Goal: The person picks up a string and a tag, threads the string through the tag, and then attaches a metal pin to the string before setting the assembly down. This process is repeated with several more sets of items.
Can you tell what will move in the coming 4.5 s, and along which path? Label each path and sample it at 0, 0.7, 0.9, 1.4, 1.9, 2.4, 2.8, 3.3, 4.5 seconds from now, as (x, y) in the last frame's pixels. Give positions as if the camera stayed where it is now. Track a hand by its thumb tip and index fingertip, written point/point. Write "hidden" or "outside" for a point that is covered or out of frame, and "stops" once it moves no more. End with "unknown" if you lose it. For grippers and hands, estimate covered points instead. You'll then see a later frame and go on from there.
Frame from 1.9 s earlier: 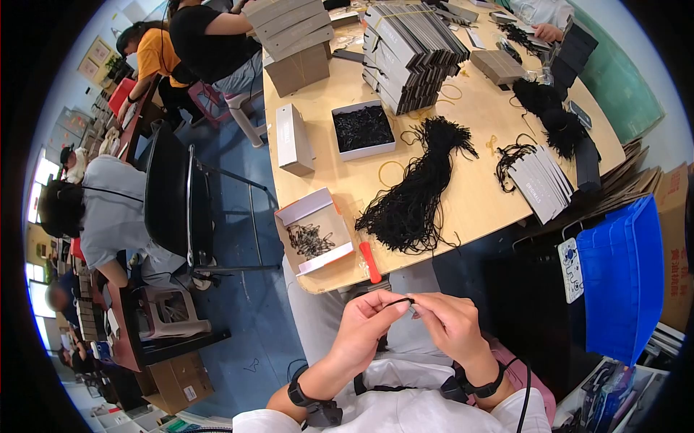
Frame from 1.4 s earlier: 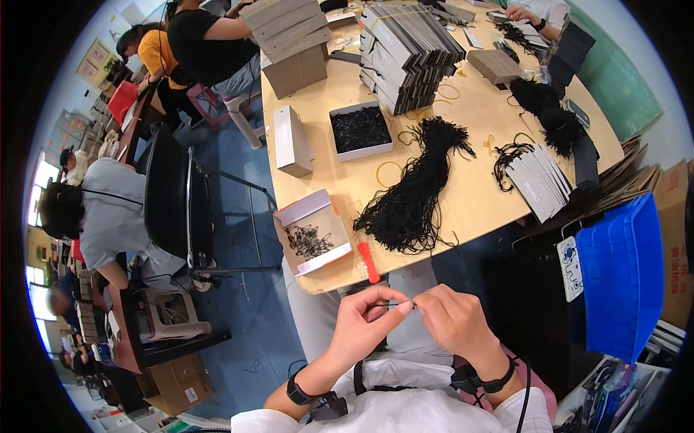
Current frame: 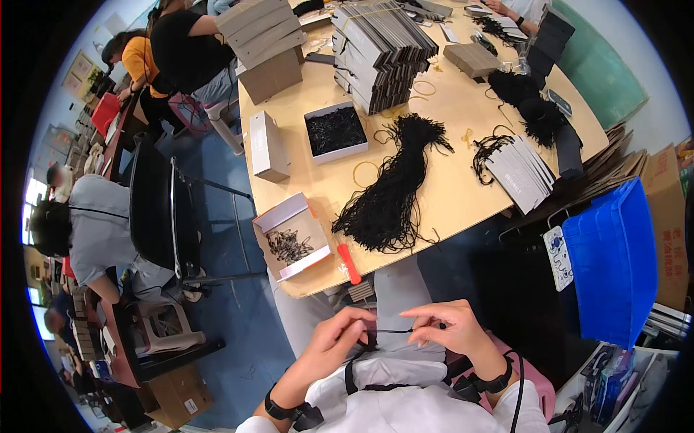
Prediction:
black string: (390, 331) (397, 307) (397, 296) (387, 295) (385, 297) (386, 302) (385, 302) (385, 312) (395, 330)
gray paper tag: hidden hidden hidden hidden hidden hidden hidden (380, 328) (397, 319)
left hand: (365, 326)/(374, 317) (359, 318)/(355, 306) (361, 313)/(358, 304) (353, 307)/(355, 301) (354, 314)/(364, 303) (365, 316)/(363, 314) (369, 315)/(362, 312) (370, 321)/(369, 317) (393, 337)/(392, 330)
right hand: (413, 333)/(405, 318) (438, 297)/(440, 296) (429, 282)/(431, 280) (399, 291)/(400, 291) (394, 293)/(396, 292) (395, 296)/(397, 295) (394, 305)/(395, 304) (399, 312)/(399, 310) (404, 334)/(404, 329)

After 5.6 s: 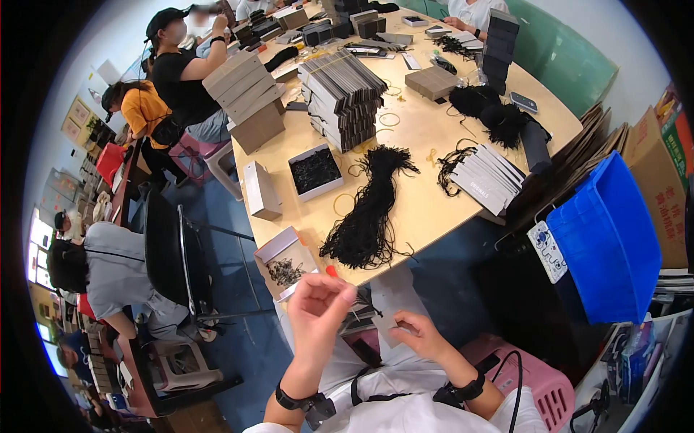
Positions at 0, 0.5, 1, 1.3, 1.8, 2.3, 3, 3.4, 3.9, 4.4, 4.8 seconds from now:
black string: (367, 305) (428, 223) (441, 189) (433, 191) stops
gray paper tag: (388, 329) (467, 221) (465, 189) (466, 183) (468, 192) stops
black string: hidden hidden hidden hidden hidden hidden hidden (340, 251) (337, 269) (344, 278) (339, 281)
small metal safety pin: hidden hidden hidden hidden hidden hidden (280, 250) (276, 257) (328, 273) (335, 280) (334, 282)
left hand: (351, 293)/(339, 284) (410, 248)/(397, 244) (436, 223)/(429, 212) (342, 269)/(340, 257) (275, 267)/(275, 262) (282, 258)/(277, 253) (281, 256)/(277, 249) (273, 261)/(273, 256) (319, 282)/(310, 261) (329, 287)/(315, 262) (331, 289)/(314, 263)
right hand: (389, 336)/(386, 326) (477, 226)/(482, 219) (475, 196)/(479, 190) (469, 196)/(471, 187) (433, 208)/(432, 200) (412, 238)/(413, 233) (434, 160)/(434, 162) (345, 249)/(343, 246) (337, 275)/(342, 263) (342, 279)/(347, 270) (341, 278)/(347, 270)

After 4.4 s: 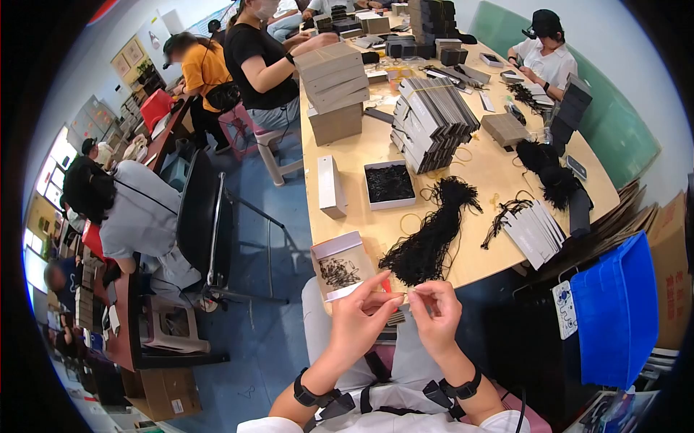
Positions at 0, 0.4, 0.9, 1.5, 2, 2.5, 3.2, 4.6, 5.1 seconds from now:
black string: (412, 294) (407, 296) (407, 307) (431, 295) (419, 314) (426, 349) (415, 341) (418, 344) (420, 329)
small metal safety pin: (404, 294) (402, 296) (407, 308) hidden hidden (424, 368) hidden hidden hidden
left hand: (398, 300)/(388, 273) (397, 302)/(388, 274) (407, 312)/(403, 299) (382, 325)/(382, 323) (410, 308)/(410, 309) (421, 363)/(422, 362) (412, 343)/(413, 339) (417, 342)/(418, 344) (412, 320)/(416, 320)
right hand: (410, 295)/(417, 288) (409, 294)/(418, 288) (415, 299)/(417, 301) (485, 259)/(475, 251) (426, 324)/(426, 321) (432, 339)/(426, 332) (415, 349)/(423, 341) (420, 344)/(422, 337) (432, 329)/(437, 326)

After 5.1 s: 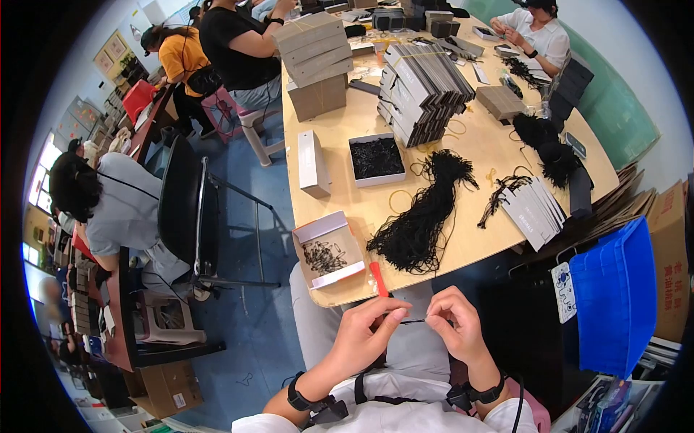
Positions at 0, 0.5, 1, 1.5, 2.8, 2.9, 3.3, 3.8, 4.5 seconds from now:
black string: (413, 320) (402, 322) (397, 324) (404, 330) (393, 324) stops
small metal safety pin: hidden (418, 319) (412, 321) (411, 338) hidden hidden hidden hidden hidden
left hand: (404, 311)/(408, 310) (408, 322)/(402, 323) (406, 326)/(408, 319) (406, 335)/(409, 335) (405, 326)/(405, 318) (402, 323)/(401, 318) (398, 323)/(396, 312) (404, 325)/(405, 320) (405, 324)/(406, 321)
right hand: (426, 319)/(431, 316) (423, 317)/(428, 315) (417, 325)/(420, 322) (417, 330)/(417, 327) (416, 326)/(416, 320) (417, 323)/(417, 320) (414, 324)/(415, 318) (414, 325)/(414, 321) (418, 327)/(421, 319)

